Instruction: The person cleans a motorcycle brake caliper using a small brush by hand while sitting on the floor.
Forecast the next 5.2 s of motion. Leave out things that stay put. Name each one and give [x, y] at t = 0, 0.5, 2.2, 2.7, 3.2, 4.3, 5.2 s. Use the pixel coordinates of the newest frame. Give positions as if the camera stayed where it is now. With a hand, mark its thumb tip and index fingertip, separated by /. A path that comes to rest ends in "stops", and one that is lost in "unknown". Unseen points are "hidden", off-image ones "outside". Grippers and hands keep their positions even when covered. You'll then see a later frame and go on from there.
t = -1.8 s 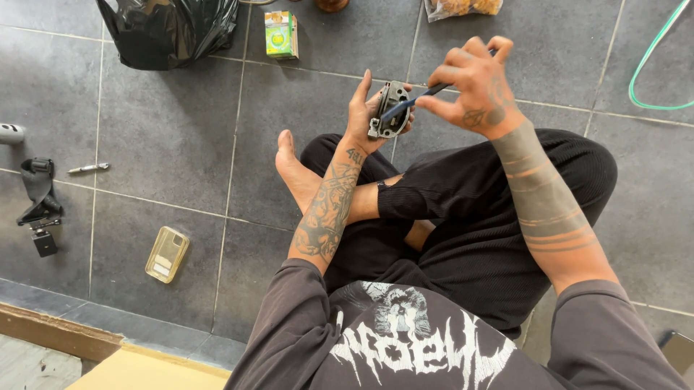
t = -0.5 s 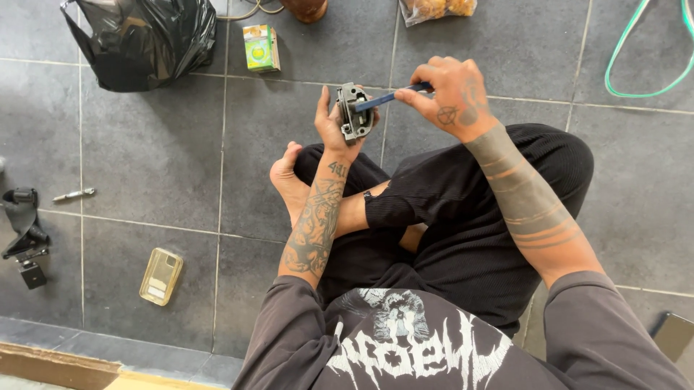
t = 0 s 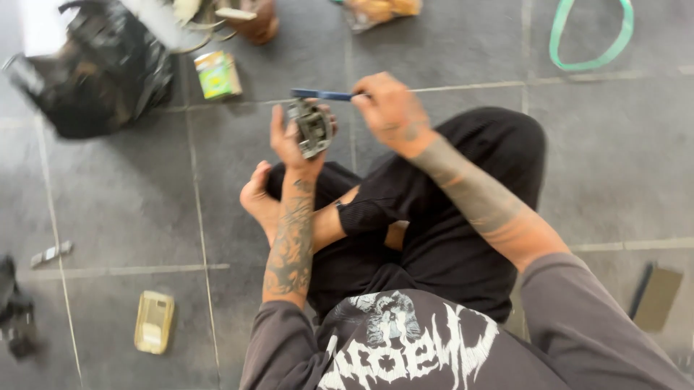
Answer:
grey metal brake caliper: [310, 128] [292, 145] [282, 170] [345, 237] [346, 182] [345, 175] [345, 174]
small blue brush: [338, 96] [315, 118] [302, 156] [340, 217] [386, 184] [377, 158] [376, 163]
left hand: [277, 107]/[313, 102] [271, 126]/[296, 125] [248, 158]/[282, 145] [329, 229]/[339, 215] [331, 163]/[341, 161] [330, 156]/[347, 159] [332, 157]/[347, 151]
right hand: [356, 97]/[354, 95] [323, 153]/[319, 143] unknown

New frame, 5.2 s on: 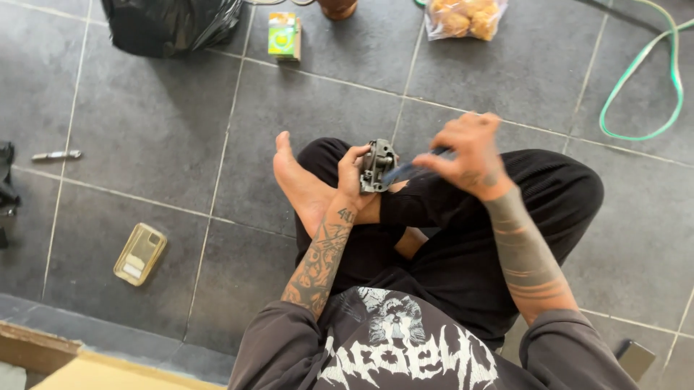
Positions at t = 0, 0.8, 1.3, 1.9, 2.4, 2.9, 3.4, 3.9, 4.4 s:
grey metal brake caliper: [378, 167] [379, 166] [369, 171] [363, 174] [385, 138] [389, 137] [381, 133] stops
small blue brush: [418, 165] [428, 139] [399, 177] [392, 178] [447, 116] [418, 147] [421, 128] stops
left hand: [372, 146]/[388, 145] [368, 146]/[388, 147] [361, 149]/[379, 150] [353, 155]/[374, 156] [377, 114]/[402, 129] [383, 115]/[409, 127] [373, 111]/[394, 118] [368, 108]/[388, 114] [367, 108]/[388, 115]
right hand: [410, 160]/[436, 154] [424, 139]/[455, 135] [393, 180]/[417, 165] [390, 180]/[410, 167] [444, 114]/[474, 114] [420, 148]/[443, 140] [426, 130]/[453, 126] [430, 122]/[456, 123] [433, 122]/[453, 124]

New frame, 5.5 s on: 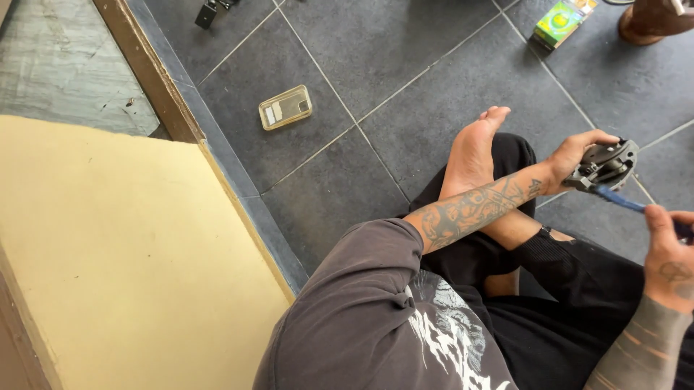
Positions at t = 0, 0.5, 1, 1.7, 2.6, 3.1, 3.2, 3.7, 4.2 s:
grey metal brake caliper: [603, 166] [606, 164] [605, 163] [497, 166] [353, 138] [343, 170] stops
small blue brush: [631, 204] [634, 204] [628, 207] [546, 155] [367, 122] [297, 82] [285, 75] [229, 42] [237, 129]
black strap with camera mount: [213, 10] [213, 10] [213, 10] hidden hidden hidden hidden [215, 47] [224, 113]
left hand: [616, 137]/[627, 163] [621, 135]/[632, 160] [619, 134]/[632, 160] [498, 171]/[509, 144] [269, 142]/[255, 133] [268, 144]/[255, 135] [269, 146]/[256, 138] [268, 143]/[255, 135] [269, 143]/[262, 137]
right hand: [653, 204]/[664, 220] [656, 200]/[666, 217] [648, 205]/[657, 221] [497, 187]/[524, 161] [351, 142]/[376, 128] unknown

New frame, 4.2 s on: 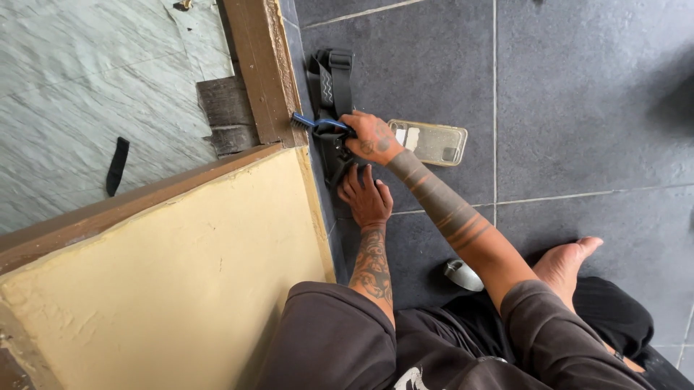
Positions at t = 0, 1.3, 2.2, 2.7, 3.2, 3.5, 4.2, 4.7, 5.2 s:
grey metal brake caliper: [463, 275] [460, 277] outside outside outside outside outside outside outside
small blue brush: [329, 124] [464, 265] outside outside outside outside outside outside outside
left hand: [376, 181]/[369, 167] [375, 198]/[368, 179] outside outside outside outside outside outside outside
right hand: [346, 144]/[339, 119] [457, 288]/[472, 277] outside outside outside outside outside outside outside

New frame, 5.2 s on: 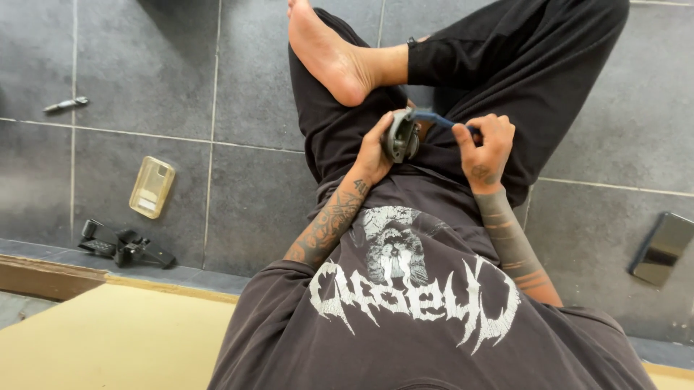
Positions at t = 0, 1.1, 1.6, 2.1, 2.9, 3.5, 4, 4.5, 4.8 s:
grey metal brake caliper: [401, 135] [403, 138] [408, 125] [407, 135] [377, 127] [369, 125] [376, 132] [384, 130] [384, 131]
small blue brush: [442, 121] [429, 130] [370, 147] [256, 236] [390, 125] [357, 135] [380, 118] [386, 130] [387, 134]
left hand: [392, 113]/[407, 108] [392, 114]/[409, 118] [398, 114]/[408, 127] [398, 111]/[414, 115] [357, 113]/[375, 108] [351, 114]/[372, 115] [361, 112]/[380, 114] [370, 112]/[388, 113] [371, 113]/[388, 113]
right hand: [452, 127]/[466, 131] [431, 132]/[447, 137] [413, 140]/[402, 134] [301, 276]/[309, 283] [410, 159]/[400, 129] [378, 165]/[363, 137] [398, 150]/[387, 122] [407, 156]/[396, 132] [407, 157]/[393, 133]

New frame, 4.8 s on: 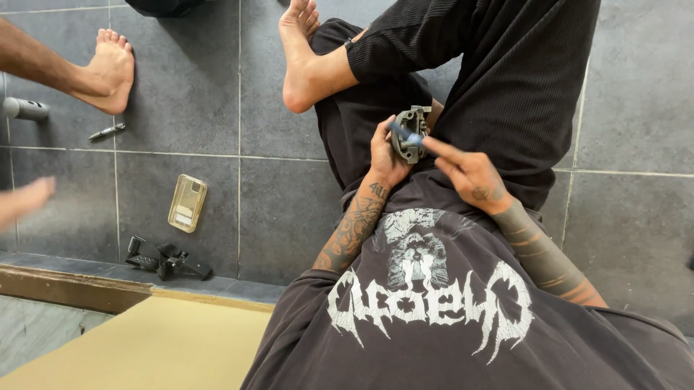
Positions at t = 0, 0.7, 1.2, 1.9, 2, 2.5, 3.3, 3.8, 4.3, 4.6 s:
small blue brush: [415, 140] [415, 140] [420, 143] [427, 138] [420, 156] [428, 145] [423, 150] [419, 144] [413, 140] [418, 158]
left hand: [396, 117]/[414, 116] [395, 116]/[413, 116] [396, 115]/[415, 118] [398, 115]/[417, 117] [395, 114]/[417, 118] [394, 115]/[415, 117] [384, 116]/[406, 113] stops
right hand: [438, 161]/[422, 138] [441, 155]/[426, 134] [440, 158]/[427, 138] [447, 162]/[432, 146] [445, 165]/[430, 150] [446, 163]/[430, 147] [450, 179]/[437, 150] [442, 173]/[429, 145] [438, 168]/[423, 143] [443, 185]/[428, 161]

